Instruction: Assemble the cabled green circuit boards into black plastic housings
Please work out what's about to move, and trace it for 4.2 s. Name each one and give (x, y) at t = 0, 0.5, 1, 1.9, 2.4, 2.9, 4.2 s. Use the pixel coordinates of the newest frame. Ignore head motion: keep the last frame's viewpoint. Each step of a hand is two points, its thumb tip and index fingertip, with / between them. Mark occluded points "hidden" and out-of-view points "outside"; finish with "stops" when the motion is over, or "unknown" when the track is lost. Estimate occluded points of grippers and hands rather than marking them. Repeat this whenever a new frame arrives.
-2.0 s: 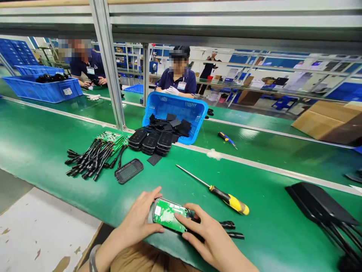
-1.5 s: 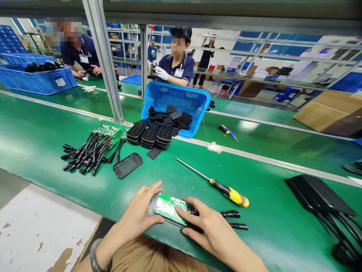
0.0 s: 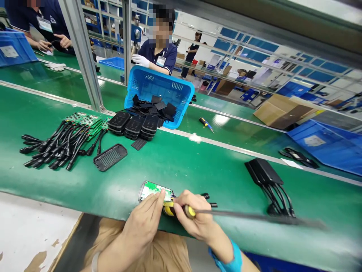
yellow and black screwdriver: (189, 212) (157, 171) (185, 163) (203, 175) stops
cabled green circuit board: (157, 193) (148, 193) (156, 193) (151, 197) (144, 208) (139, 219) (132, 231)
black plastic housing: (155, 195) (146, 195) (154, 195) (149, 199) (146, 212) (141, 223) (134, 236)
left hand: (154, 210)/(167, 191) (163, 215)/(168, 203) (166, 225)/(169, 198) (154, 182)/(153, 172) (154, 210)/(154, 185) (156, 232)/(154, 202) (146, 254)/(153, 221)
right hand: (179, 203)/(181, 214) (148, 170)/(151, 176) (183, 164)/(179, 165) (172, 223)/(167, 224) (168, 227)/(161, 247) (157, 225)/(150, 246) (159, 228)/(156, 241)

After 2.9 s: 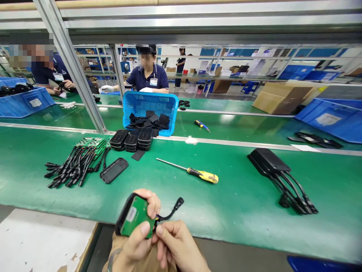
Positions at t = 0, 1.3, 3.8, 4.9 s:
cabled green circuit board: (137, 218) (130, 226) hidden hidden
black plastic housing: (134, 216) (127, 223) hidden (171, 218)
ribbed black housing cover: (114, 171) (114, 171) (160, 217) (169, 225)
black foam pad: (138, 155) (138, 155) (160, 219) hidden
left hand: (146, 221)/(146, 199) (136, 236)/(143, 212) (151, 200)/(163, 193) (163, 220)/(163, 200)
right hand: (155, 223)/(154, 248) (155, 224)/(159, 241) unknown

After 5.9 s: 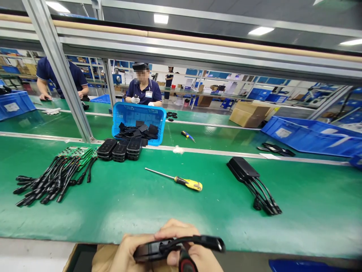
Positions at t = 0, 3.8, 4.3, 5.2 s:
black plastic housing: (154, 249) (243, 161) stops
cabled green circuit board: hidden (152, 206) (154, 211) (140, 202)
right hand: (167, 264)/(156, 237) (156, 202)/(157, 193) (160, 196)/(160, 205) (141, 215)/(136, 218)

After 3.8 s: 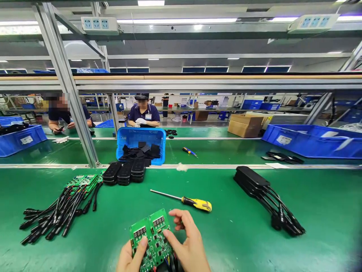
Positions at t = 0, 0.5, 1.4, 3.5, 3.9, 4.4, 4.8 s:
cabled green circuit board: (161, 234) (164, 239) (148, 230) hidden hidden hidden (156, 235)
cabled green circuit board: (143, 243) (144, 249) hidden hidden (94, 198) stops
black plastic housing: (112, 172) (112, 172) (112, 172) (115, 169) (124, 195) (112, 208) (144, 240)
ribbed black housing cover: hidden hidden hidden (114, 172) (122, 202) (122, 205) (119, 206)
right hand: (165, 228)/(165, 218) (168, 220)/(169, 232) (150, 245)/(145, 249) unknown

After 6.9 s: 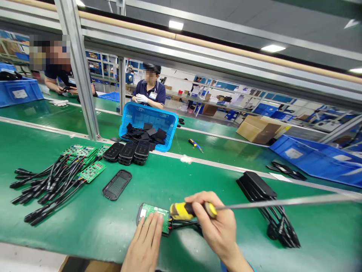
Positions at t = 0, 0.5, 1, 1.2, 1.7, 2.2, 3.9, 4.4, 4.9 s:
yellow and black screwdriver: (208, 209) (184, 200) (151, 210) (183, 183) (199, 193) stops
cabled green circuit board: (154, 217) (155, 214) (143, 220) (154, 215) (155, 216) (141, 222) (138, 251) (131, 247) (126, 253)
black plastic housing: (152, 218) (152, 216) (152, 217) (152, 217) (154, 218) (138, 224) (139, 251) (131, 248) (128, 254)
left hand: (147, 241)/(163, 219) (164, 237)/(165, 217) (167, 239)/(169, 222) (165, 250)/(166, 216) (145, 226)/(149, 194) (145, 210)/(142, 194) (154, 271)/(151, 239) (136, 232)/(143, 221) (135, 249)/(142, 233)
right hand: (190, 203)/(190, 209) (165, 191)/(165, 197) (146, 203)/(150, 214) (176, 184)/(176, 189) (180, 222)/(179, 220) (157, 258)/(151, 260) outside outside (153, 270)/outside

